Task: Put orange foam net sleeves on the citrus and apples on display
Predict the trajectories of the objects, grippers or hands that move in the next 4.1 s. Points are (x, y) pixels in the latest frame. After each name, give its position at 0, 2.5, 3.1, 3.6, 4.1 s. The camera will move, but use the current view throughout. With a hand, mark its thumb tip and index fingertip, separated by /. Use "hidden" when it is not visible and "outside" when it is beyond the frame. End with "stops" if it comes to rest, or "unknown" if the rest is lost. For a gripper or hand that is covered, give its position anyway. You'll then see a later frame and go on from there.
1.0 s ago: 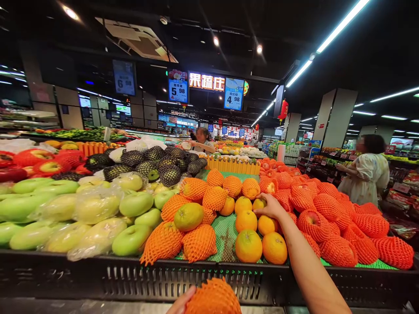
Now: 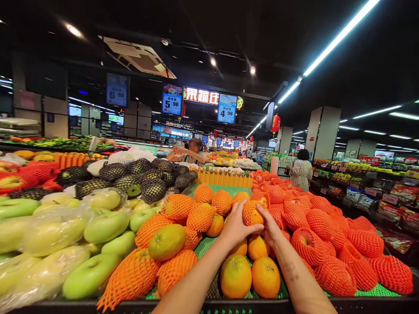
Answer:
orange with removable foam net: (254, 214) (252, 216) (225, 222) (213, 247) (214, 244)
left hand: (260, 226)/(248, 200) (258, 228)/(247, 204) (222, 239)/(227, 207) (202, 263)/(212, 235) (208, 266)/(221, 233)
right hand: (257, 205)/(251, 205) (264, 205)/(267, 208) (270, 202)/(277, 208) (267, 203)/(270, 207) unknown

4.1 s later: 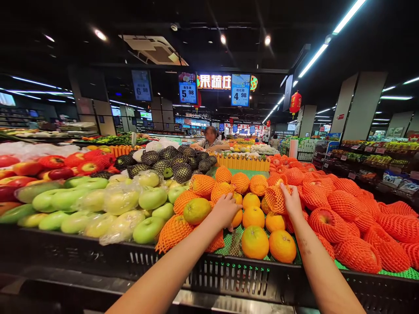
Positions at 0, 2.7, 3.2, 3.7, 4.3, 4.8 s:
greenish bare citrus: (197, 211) (197, 210) (232, 228) stops
orange in foam net: (215, 242) (215, 242) (215, 242) (215, 242) (209, 231) (200, 230)
left hand: (231, 234)/(240, 209) (205, 212)/(187, 202) (234, 238)/(231, 213) (233, 240)/(233, 214) (216, 241)/(208, 221) (202, 241)/(202, 214)

